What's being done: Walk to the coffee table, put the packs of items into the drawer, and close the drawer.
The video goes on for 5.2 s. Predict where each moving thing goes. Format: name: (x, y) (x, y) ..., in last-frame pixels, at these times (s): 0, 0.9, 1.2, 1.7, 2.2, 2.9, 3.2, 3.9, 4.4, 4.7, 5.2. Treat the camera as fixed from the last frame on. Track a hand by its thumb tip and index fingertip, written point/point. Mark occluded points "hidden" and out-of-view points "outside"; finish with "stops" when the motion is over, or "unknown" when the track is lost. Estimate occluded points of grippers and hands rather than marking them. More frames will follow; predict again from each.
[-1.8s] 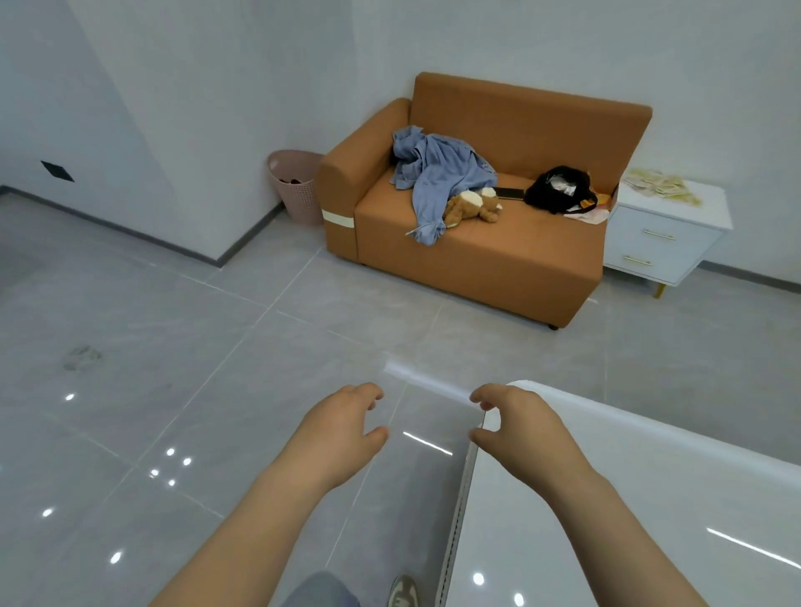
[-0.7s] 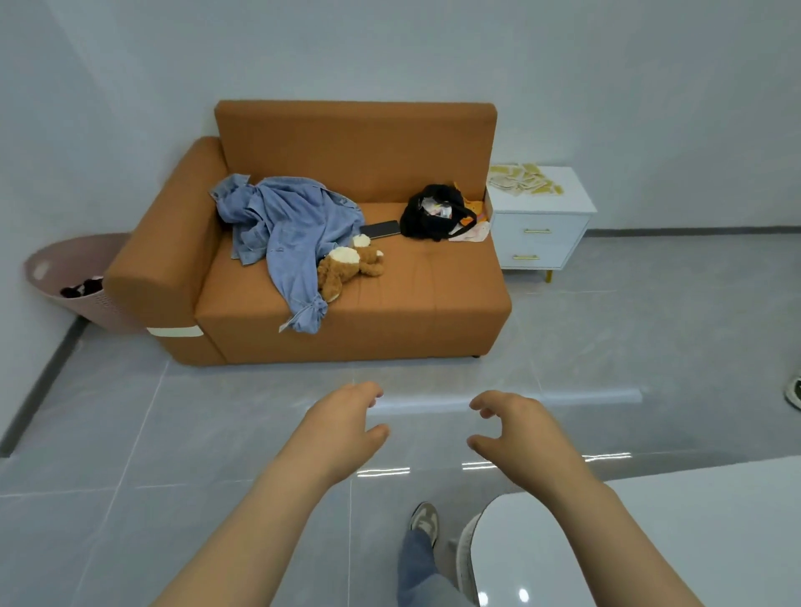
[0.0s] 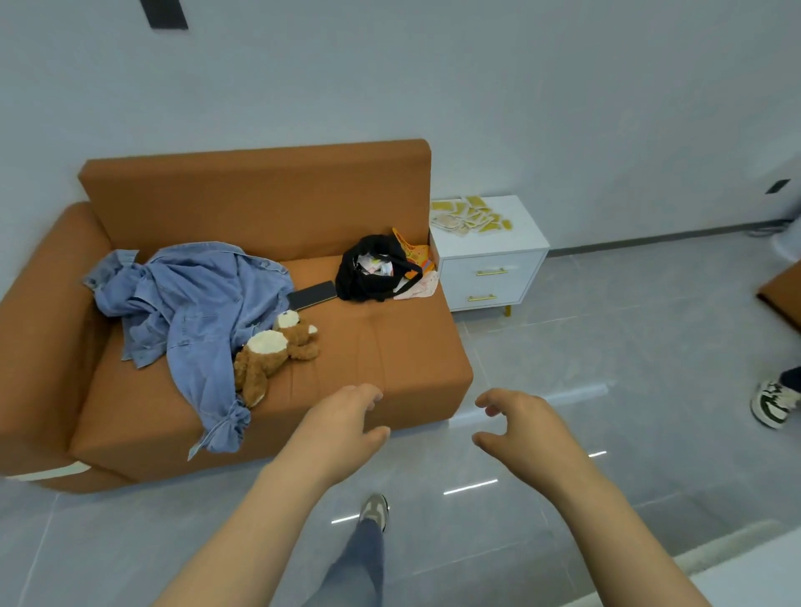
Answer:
left hand: (390, 421)/(386, 385) (488, 243)/(481, 231) (535, 221)/(525, 213) (549, 192)/(539, 187) (527, 157)/(517, 155) (503, 146)/(489, 146) (487, 162)/(472, 166) (462, 201)/(445, 198) (463, 213)/(450, 211) (457, 206)/(433, 206) (457, 202)/(436, 210)
right hand: (476, 430)/(474, 397) (541, 250)/(540, 236) (587, 219)/(581, 208) (591, 189)/(584, 182) (565, 153)/(558, 150) (537, 138)/(528, 137) (517, 153)/(509, 149) (480, 205)/(472, 194) (483, 214)/(476, 206) (475, 206)/(476, 193) (473, 216)/(473, 201)

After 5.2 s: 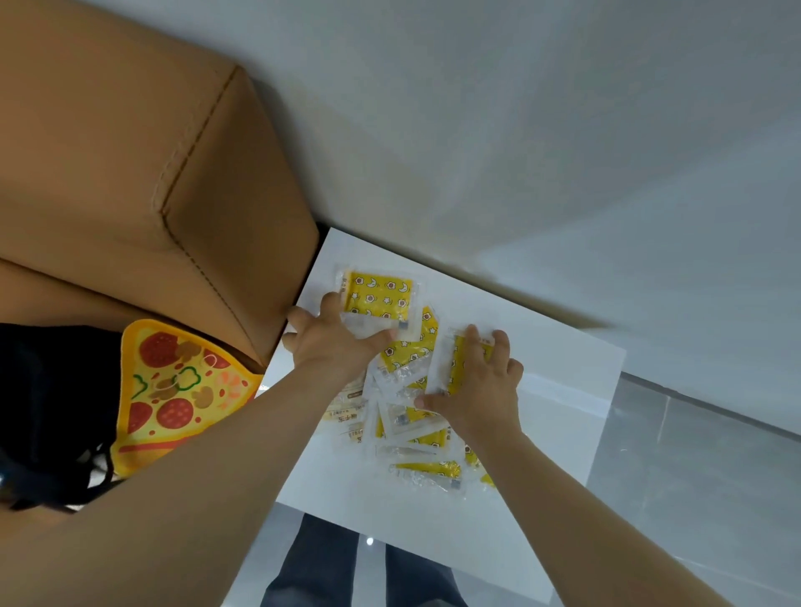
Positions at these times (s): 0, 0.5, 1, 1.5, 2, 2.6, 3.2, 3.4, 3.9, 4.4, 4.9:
bunch of yellow and white packets: (363, 369) (363, 370) (379, 372) (371, 383) (345, 412) (228, 545) hidden hidden hidden hidden hidden
bunch of yellow and white packets: (461, 365) (459, 361) (465, 373) (496, 386) (513, 405) (538, 462) hidden hidden hidden hidden hidden
left hand: (398, 328)/(340, 297) (390, 310)/(335, 310) (410, 337)/(382, 333) (380, 355)/(358, 348) (343, 384)/(318, 396) (150, 555)/(103, 597) unknown
right hand: (415, 397)/(474, 324) (423, 368)/(481, 325) (457, 376)/(467, 370) (499, 385)/(509, 383) (518, 413)/(529, 406) (575, 533)/(609, 541) unknown

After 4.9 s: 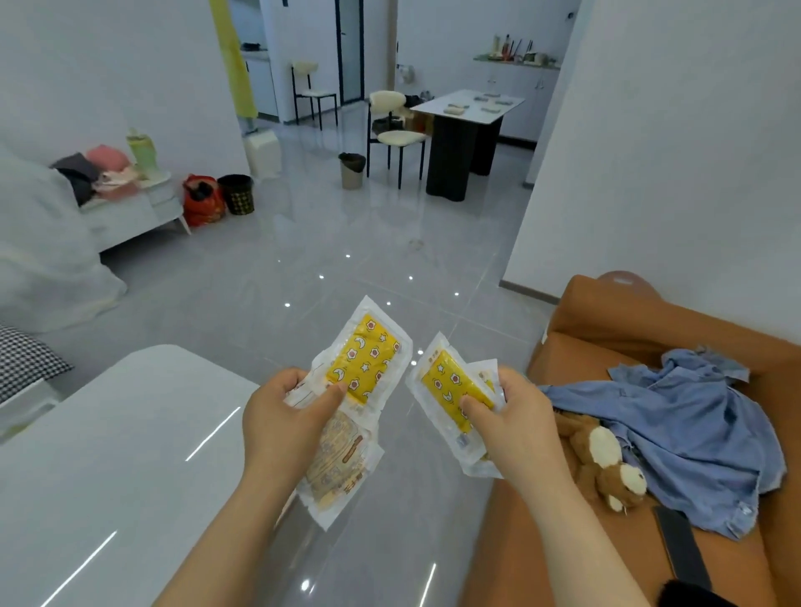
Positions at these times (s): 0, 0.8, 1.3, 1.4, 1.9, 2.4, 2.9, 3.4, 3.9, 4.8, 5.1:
bunch of yellow and white packets: (348, 403) (313, 304) (322, 261) (324, 251) (297, 244) (243, 228) (200, 217) (155, 226) (83, 246) (12, 286) outside
bunch of yellow and white packets: (456, 398) (377, 289) (371, 242) (371, 228) (337, 207) (278, 194) (227, 179) (163, 184) (78, 199) outside outside
left hand: (342, 376)/(332, 384) (306, 271)/(297, 275) (317, 229)/(312, 233) (320, 220)/(315, 222) (292, 213)/(288, 216) (234, 198)/(231, 197) (189, 186)/(187, 187) (136, 195)/(136, 195) (55, 215)/(55, 214) outside outside
right hand: (464, 398)/(465, 389) (381, 280)/(374, 273) (374, 233)/(369, 226) (376, 219)/(369, 214) (342, 196)/(336, 195) (280, 182)/(276, 182) (228, 168)/(223, 169) (162, 171)/(158, 174) (74, 185)/(67, 188) outside outside

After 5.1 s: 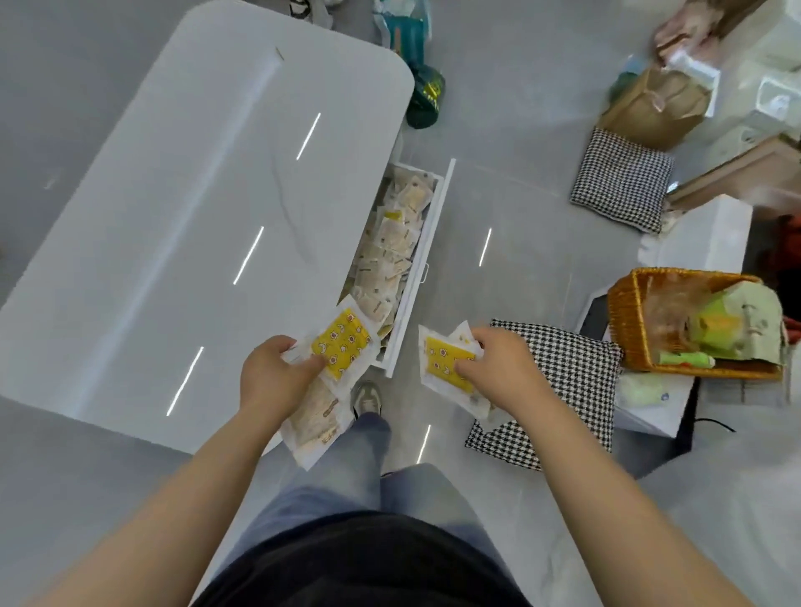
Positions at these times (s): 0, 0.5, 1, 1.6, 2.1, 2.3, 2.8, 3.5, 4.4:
bunch of yellow and white packets: (328, 378) (345, 323) (383, 313) (384, 310) (367, 298) (370, 294) (370, 294) (370, 294) hidden
bunch of yellow and white packets: (453, 367) (448, 259) (443, 229) (409, 244) (398, 248) (389, 249) (382, 237) (382, 237) hidden
left hand: (323, 352)/(309, 356) (334, 285)/(328, 291) (368, 283)/(358, 291) (372, 294)/(364, 299) (370, 286)/(355, 306) (375, 292)/(361, 297) (373, 291)/(363, 289) (372, 266)/(353, 260) outside
right hand: (464, 363)/(459, 356) (452, 244)/(451, 243) (444, 214)/(448, 215) (407, 235)/(410, 221) (396, 240)/(397, 237) (385, 241)/(385, 241) (400, 235)/(390, 232) (401, 193)/(374, 192) (268, 548)/(221, 579)

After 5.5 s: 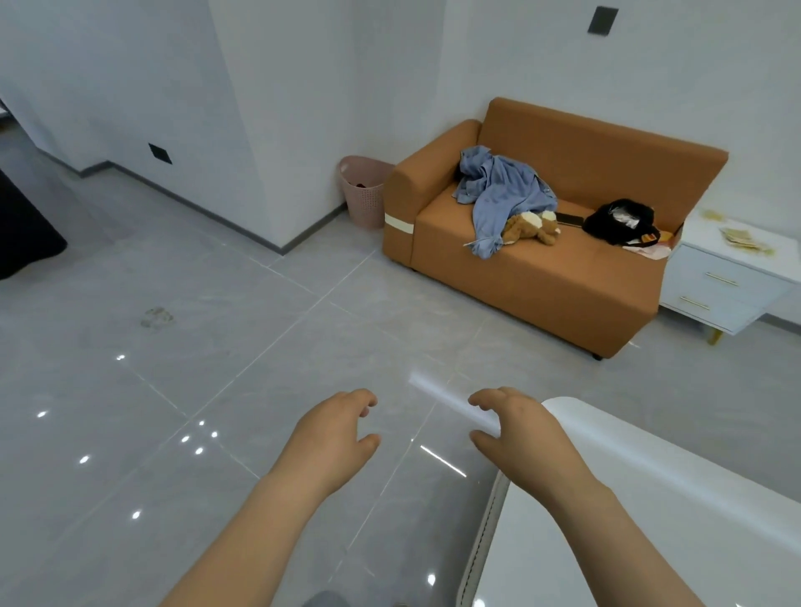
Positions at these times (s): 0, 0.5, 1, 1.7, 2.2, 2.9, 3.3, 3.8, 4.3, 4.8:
left hand: (379, 426)/(378, 393) (397, 285)/(400, 264) (485, 228)/(490, 215) (587, 184)/(592, 178) (638, 165)/(643, 163) (752, 171)/(753, 169) (790, 167)/(791, 165) outside outside (786, 162)/(775, 162)
right hand: (472, 423)/(464, 388) (462, 298)/(464, 279) (530, 245)/(536, 233) (630, 195)/(636, 188) (676, 176)/(682, 173) (800, 183)/outside outside outside outside outside

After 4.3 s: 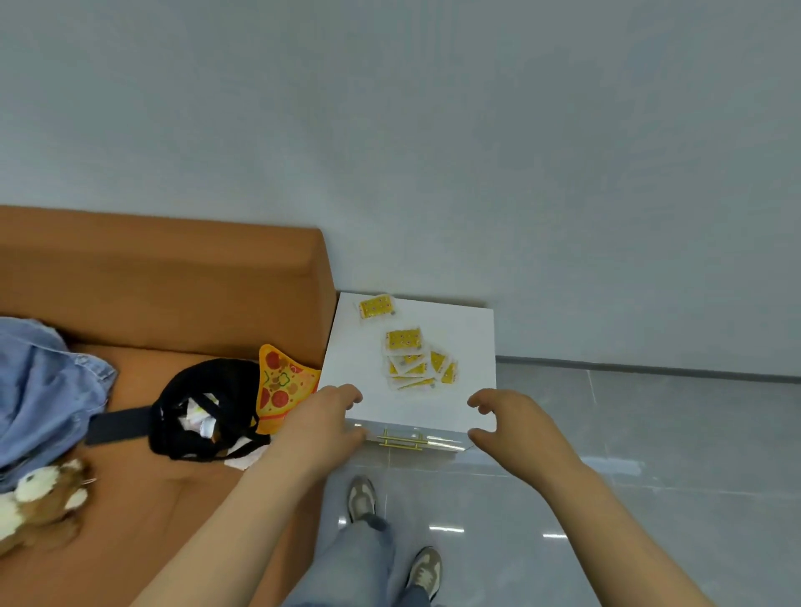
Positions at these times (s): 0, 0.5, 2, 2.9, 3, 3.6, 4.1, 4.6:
bunch of white and yellow packets: (376, 307) (376, 307) (375, 305) (390, 340) (392, 339) (403, 330) (401, 327) (381, 343)
left hand: (366, 420)/(365, 389) (354, 320)/(348, 304) (401, 344)/(382, 301) (409, 360)/(395, 332) (407, 353)/(396, 333) (400, 332)/(396, 334) (398, 330)/(394, 330) (385, 337)/(385, 341)
right hand: (473, 424)/(467, 392) (446, 340)/(447, 323) (421, 370)/(438, 340) (423, 367)/(444, 343) (423, 366)/(444, 345) (413, 361)/(441, 349) (412, 357)/(429, 361) (423, 350)/(429, 352)

